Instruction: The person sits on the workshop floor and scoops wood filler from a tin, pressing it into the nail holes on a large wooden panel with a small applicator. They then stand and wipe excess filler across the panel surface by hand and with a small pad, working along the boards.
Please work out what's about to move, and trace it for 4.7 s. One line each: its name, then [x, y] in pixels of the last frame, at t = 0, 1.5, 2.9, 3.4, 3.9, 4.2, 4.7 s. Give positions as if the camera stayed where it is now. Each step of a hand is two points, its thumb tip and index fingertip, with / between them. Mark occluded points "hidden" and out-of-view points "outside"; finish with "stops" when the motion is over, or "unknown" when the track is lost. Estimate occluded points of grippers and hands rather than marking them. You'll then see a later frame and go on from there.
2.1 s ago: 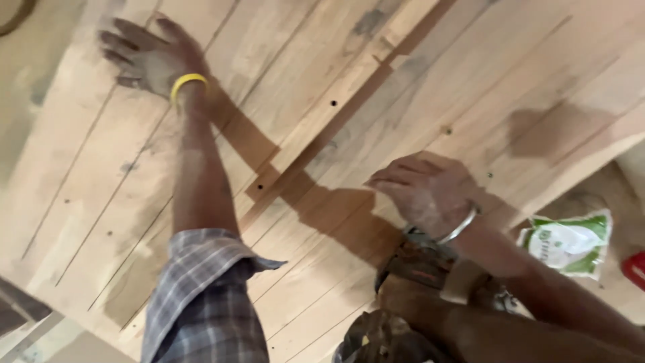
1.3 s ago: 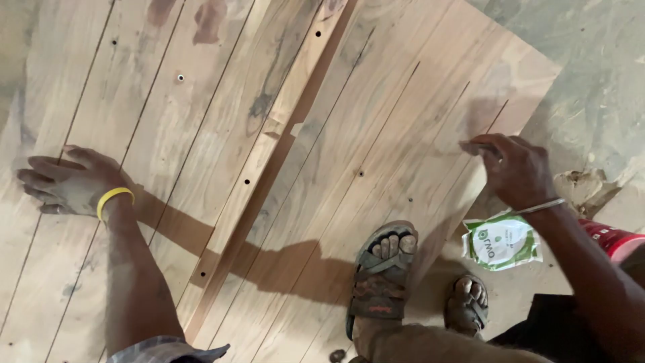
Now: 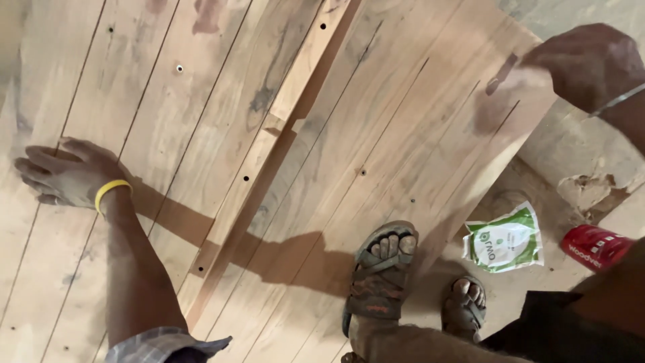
small flat metal putty scraper: [512, 71] [444, 185] [281, 221] [182, 332] outside outside outside
left hand: [66, 144]/[36, 150] [174, 235]/[138, 214] [186, 344]/[145, 317] outside outside outside outside
right hand: [541, 62]/[524, 67] [437, 187]/[427, 182] [285, 230]/[278, 220] unknown

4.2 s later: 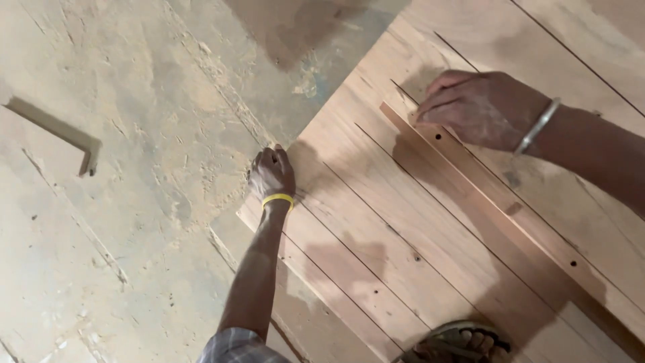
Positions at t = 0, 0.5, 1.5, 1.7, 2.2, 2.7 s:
right hand: [444, 125]/[424, 122] [446, 116]/[420, 123] [426, 101]/[419, 97] [433, 123]/[423, 119] [435, 101]/[429, 103] [432, 112]/[417, 113]

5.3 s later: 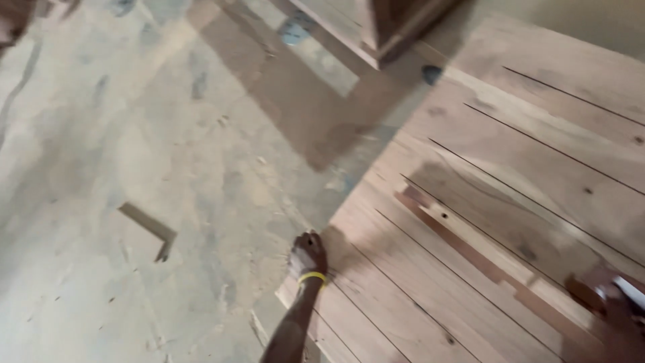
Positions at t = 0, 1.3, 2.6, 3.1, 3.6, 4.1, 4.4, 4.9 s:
small flat metal putty scraper: [625, 290] outside hidden hidden [552, 276] [552, 272] [552, 270] [644, 231]
left hand: [313, 232]/[314, 238] [316, 226]/[315, 229] [362, 166]/[367, 177] [366, 165]/[370, 179] [368, 165]/[371, 177] [370, 166]/[372, 180] [370, 165]/[374, 178] [374, 163]/[376, 172]
right hand: [627, 282]/[625, 280] outside [524, 249]/[526, 248] [549, 254]/[538, 250] [581, 291]/[549, 279] [536, 264]/[526, 255] [587, 287]/[555, 270] outside/[631, 225]

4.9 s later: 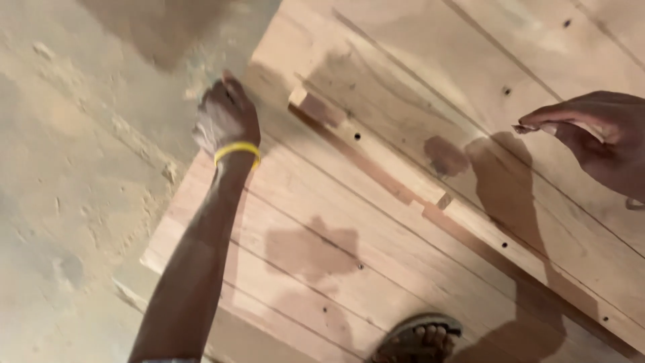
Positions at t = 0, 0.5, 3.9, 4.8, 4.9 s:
small flat metal putty scraper: [536, 127] outside hidden outside outside
left hand: [229, 73]/[237, 89] [228, 64]/[234, 81] [218, 52]/[226, 71] [228, 62]/[233, 84] [229, 61]/[232, 83]
right hand: [556, 133]/[525, 123] outside outside outside outside

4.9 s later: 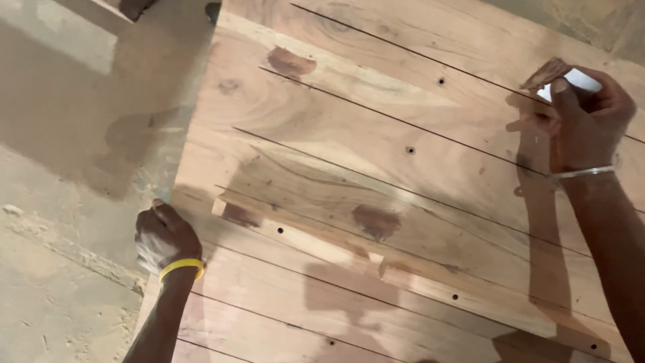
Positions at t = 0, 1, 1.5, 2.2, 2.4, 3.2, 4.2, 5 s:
small flat metal putty scraper: [562, 82] [559, 136] [551, 167] [625, 131] [621, 137] [607, 155] [609, 116] hidden
left hand: [157, 203]/[169, 213] [155, 205]/[166, 232] [153, 197]/[166, 213] [152, 189]/[160, 203] [154, 185]/[163, 198] [158, 177]/[170, 190] [152, 176]/[164, 204] [160, 169]/[170, 193]
right hand: [558, 87]/[558, 79] [564, 128]/[555, 130] [558, 164]/[552, 159] [617, 151]/[622, 130] [641, 173]/outside outside [634, 131]/[614, 130] [533, 142]/[516, 134]

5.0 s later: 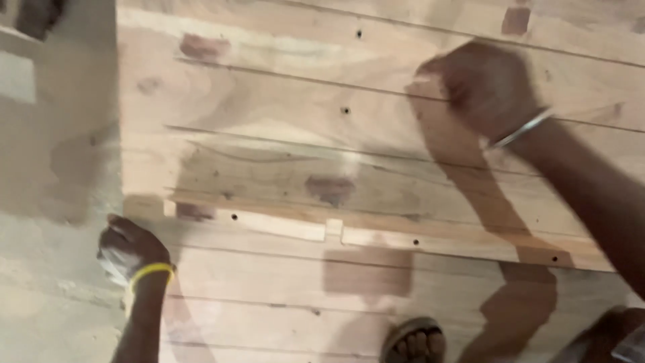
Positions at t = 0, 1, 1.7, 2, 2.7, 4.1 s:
small flat metal putty scraper: hidden hidden [489, 171] [492, 124] [481, 114] [447, 151]
left hand: [108, 219]/[131, 236] [100, 212]/[124, 229] [96, 210]/[122, 229] [94, 210]/[120, 227] [92, 206]/[118, 221] [87, 211]/[110, 223]
right hand: [453, 72]/[435, 69] [424, 94]/[431, 90] [485, 168]/[481, 158] [485, 142]/[486, 126] [474, 118]/[476, 130] [442, 161]/[446, 145]

